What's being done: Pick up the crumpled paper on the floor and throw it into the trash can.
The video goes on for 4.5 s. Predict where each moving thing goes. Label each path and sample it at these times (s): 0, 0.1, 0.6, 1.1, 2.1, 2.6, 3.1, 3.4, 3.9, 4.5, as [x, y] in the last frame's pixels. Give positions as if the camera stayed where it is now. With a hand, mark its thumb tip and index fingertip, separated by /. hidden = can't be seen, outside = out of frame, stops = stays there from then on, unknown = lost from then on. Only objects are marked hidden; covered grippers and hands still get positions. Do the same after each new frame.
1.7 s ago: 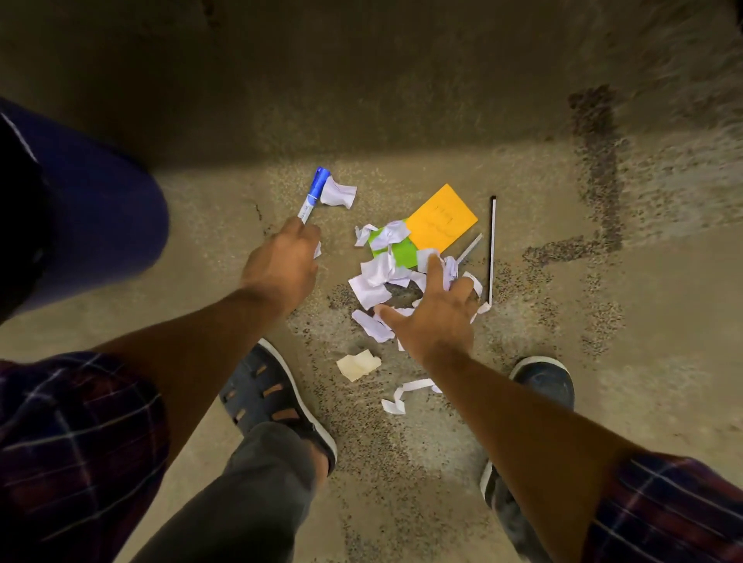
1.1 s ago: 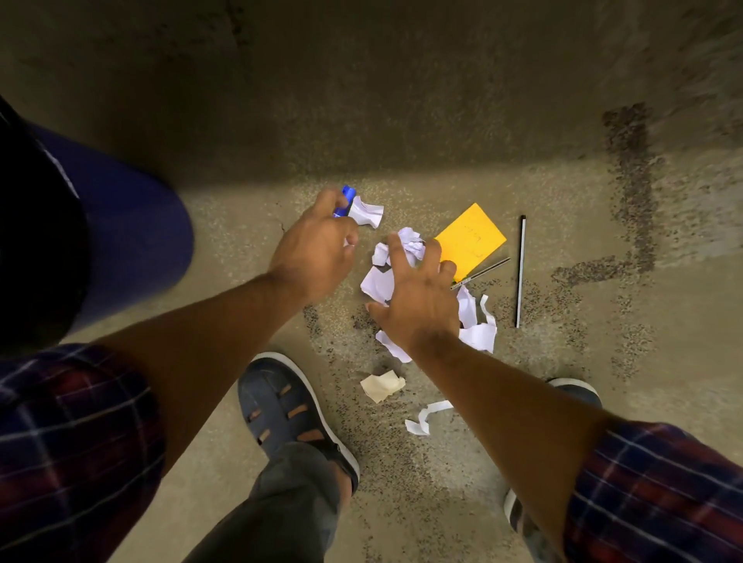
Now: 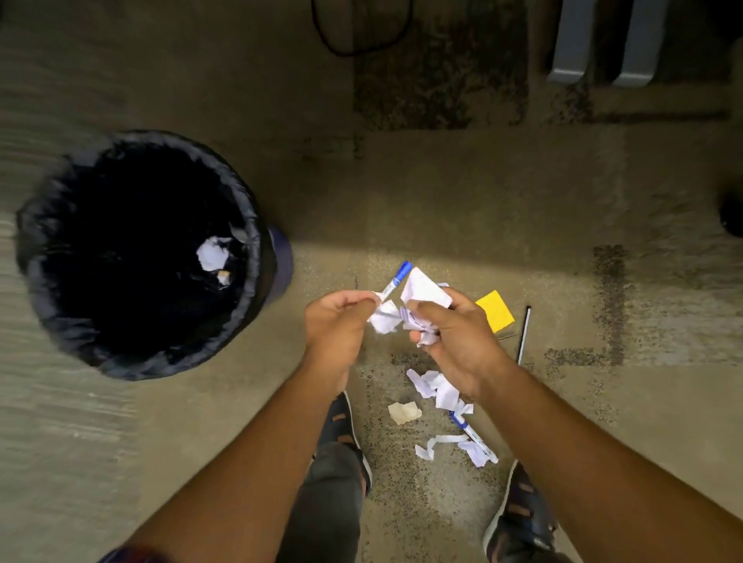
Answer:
bunch of crumpled white paper: [418, 304] [398, 298] [239, 283] [213, 261] stops
bunch of white and beige paper scraps: [437, 389] [437, 389] [437, 389] [437, 389] [437, 389] [449, 387] [443, 382] [438, 395] [428, 363] [159, 269]
left hand: [371, 304]/[374, 297] [345, 296]/[348, 289] [148, 281]/[154, 282] [115, 284]/[130, 277] [406, 359]/[409, 357] [430, 399]/[381, 392] [438, 375]/[427, 372] [428, 385]/[427, 381] [398, 347]/[399, 344] [122, 271]/[123, 271]
right hand: [411, 309]/[413, 297] [383, 295]/[386, 283] [166, 257]/[168, 254] [175, 247]/[190, 236] [500, 369]/[510, 346] [457, 409]/[475, 361] [445, 393]/[445, 371] [457, 399]/[446, 381] [429, 373]/[428, 354] [133, 264]/[140, 244]

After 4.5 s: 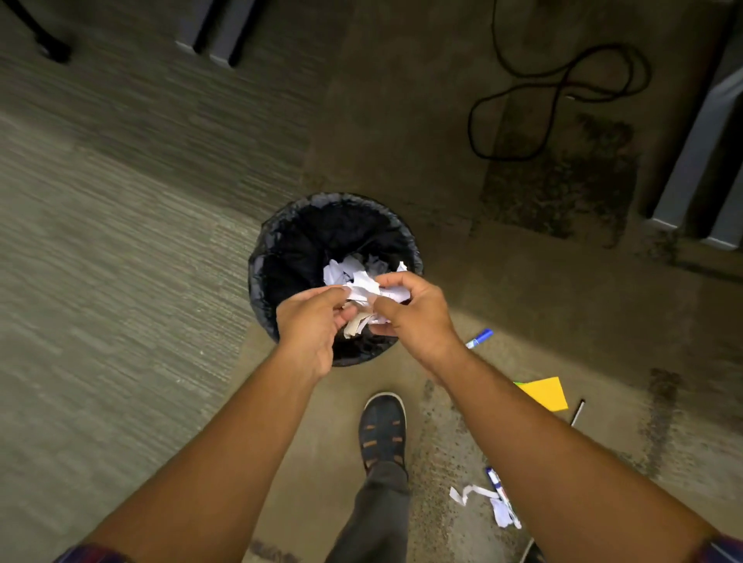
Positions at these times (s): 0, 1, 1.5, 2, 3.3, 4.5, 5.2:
small crumpled paper ball: [480, 372] [480, 372] [480, 372] [493, 393] [488, 426] hidden hidden
small white paper scrap: [500, 469] [500, 469] [500, 469] [498, 468] [556, 485] hidden hidden
left hand: [345, 293]/[342, 292] [443, 303]/[439, 291] [489, 374]/[485, 354] [472, 385]/[473, 373] [487, 428]/[485, 422] [339, 330]/[341, 311] [481, 481]/[474, 465]
right hand: [371, 297]/[372, 283] [541, 383]/[542, 367] [555, 447]/[558, 435] [505, 475]/[511, 472] [557, 481]/[560, 474] [425, 354]/[435, 325] [550, 547]/[550, 543]

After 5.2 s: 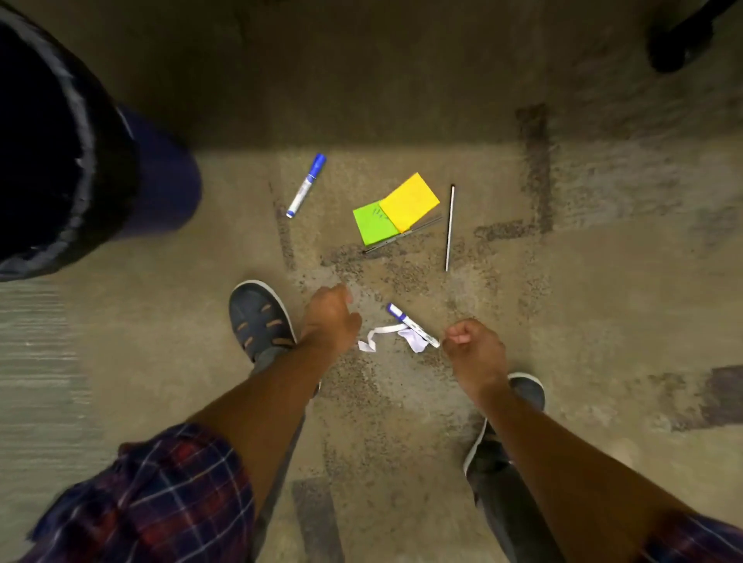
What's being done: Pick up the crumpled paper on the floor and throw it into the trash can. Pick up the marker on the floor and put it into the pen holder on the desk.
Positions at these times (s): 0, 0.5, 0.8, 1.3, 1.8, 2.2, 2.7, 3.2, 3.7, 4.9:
twisted white paper strip: [375, 334] [382, 329] [377, 326] [356, 312] [106, 213] outside hidden hidden hidden hidden
crumpled white paper piece: [413, 339] [414, 339] [408, 337] [406, 295] [156, 171] outside hidden hidden hidden hidden
white marker with blue cap: [305, 185] [305, 185] [305, 185] [305, 185] [305, 185] [305, 185] [305, 185] [305, 185] [310, 175] [272, 121]
white marker with blue cap: [413, 325] [413, 325] [413, 325] [413, 325] [413, 325] [413, 325] [413, 325] [413, 325] [392, 303] [354, 135]
left hand: [357, 318]/[349, 307] [370, 338]/[374, 332] [366, 331]/[368, 328] [346, 311]/[346, 301] [71, 222]/[69, 204] outside outside [252, 162]/[247, 144] [319, 192]/[304, 182] [282, 145]/[289, 148]
right hand: [445, 345]/[443, 341] [412, 343]/[418, 359] [409, 344]/[410, 350] [416, 308]/[425, 310] [174, 186]/[168, 173] [12, 142]/[16, 143] [88, 139]/[84, 134] [380, 195]/[378, 188] [388, 301]/[397, 294] [355, 99]/[351, 87]

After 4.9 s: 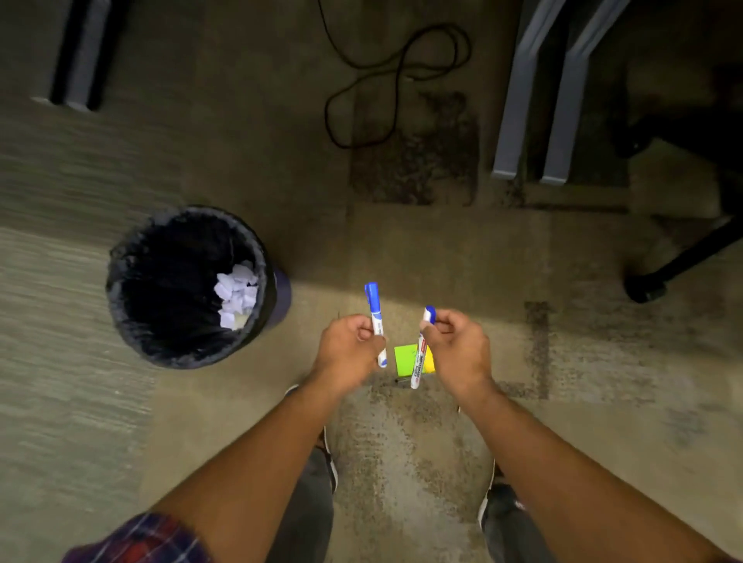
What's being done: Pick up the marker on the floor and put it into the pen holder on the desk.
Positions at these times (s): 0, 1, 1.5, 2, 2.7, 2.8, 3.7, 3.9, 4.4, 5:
white marker with blue cap: [376, 325] hidden hidden hidden hidden hidden hidden hidden outside outside
white marker with blue cap: [421, 347] hidden hidden hidden hidden hidden hidden hidden hidden outside

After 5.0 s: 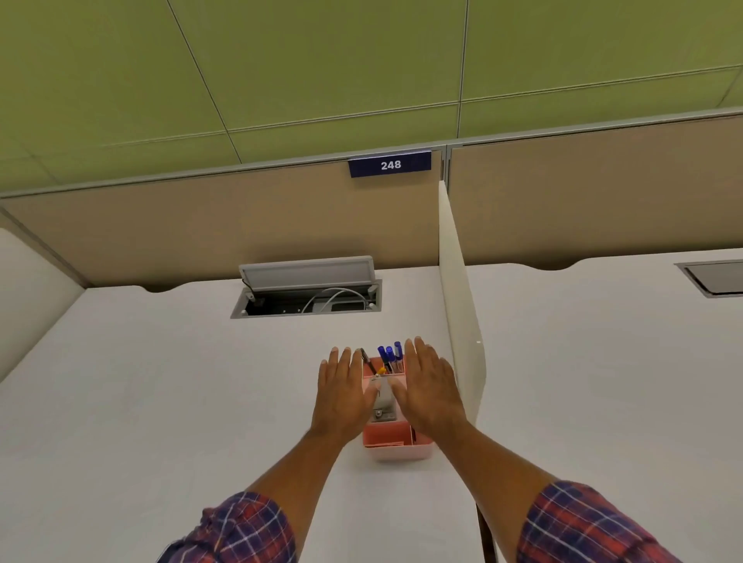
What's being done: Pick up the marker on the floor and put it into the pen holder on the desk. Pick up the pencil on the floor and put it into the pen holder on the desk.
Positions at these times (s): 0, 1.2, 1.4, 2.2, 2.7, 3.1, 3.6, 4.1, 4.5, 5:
left hand: [379, 380]/[358, 349] outside outside outside outside outside outside outside outside outside
right hand: [388, 378]/[407, 343] outside outside outside outside outside outside outside outside outside

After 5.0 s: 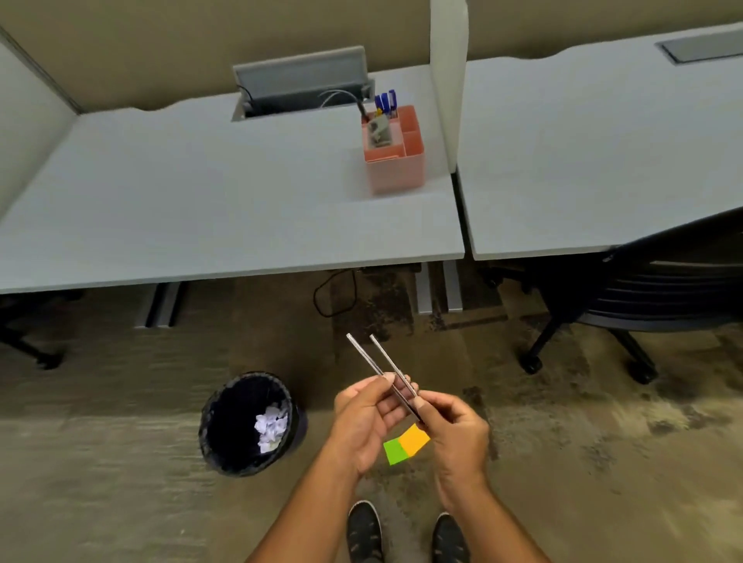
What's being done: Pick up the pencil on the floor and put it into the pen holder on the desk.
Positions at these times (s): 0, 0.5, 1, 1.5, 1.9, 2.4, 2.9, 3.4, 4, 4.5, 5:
dark striped pencil: [384, 377] [412, 355] [342, 238] [317, 157] [350, 111] [411, 84] [408, 120] [409, 136] stops
black and silver pencil: [402, 376] [418, 357] [360, 250] [333, 170] [360, 122] [416, 92] [413, 132] [413, 142] [417, 136] stops
left hand: [396, 381]/[404, 382] [415, 355]/[421, 357] [360, 260]/[359, 255] [334, 173]/[335, 167] [361, 115]/[364, 113] [414, 94]/[412, 91] [412, 115]/[409, 117] [399, 112]/[403, 112] [385, 112]/[380, 109] [368, 187]/[358, 157] [405, 278]/[392, 236]
right hand: [414, 404]/[417, 397] [421, 378]/[416, 367] [363, 272]/[363, 269] [337, 186]/[334, 174] [363, 132]/[357, 122] [420, 104]/[414, 98] [415, 129]/[414, 133] [411, 127]/[416, 127] [392, 118]/[403, 110] [377, 188]/[407, 155] [426, 280]/[454, 243]

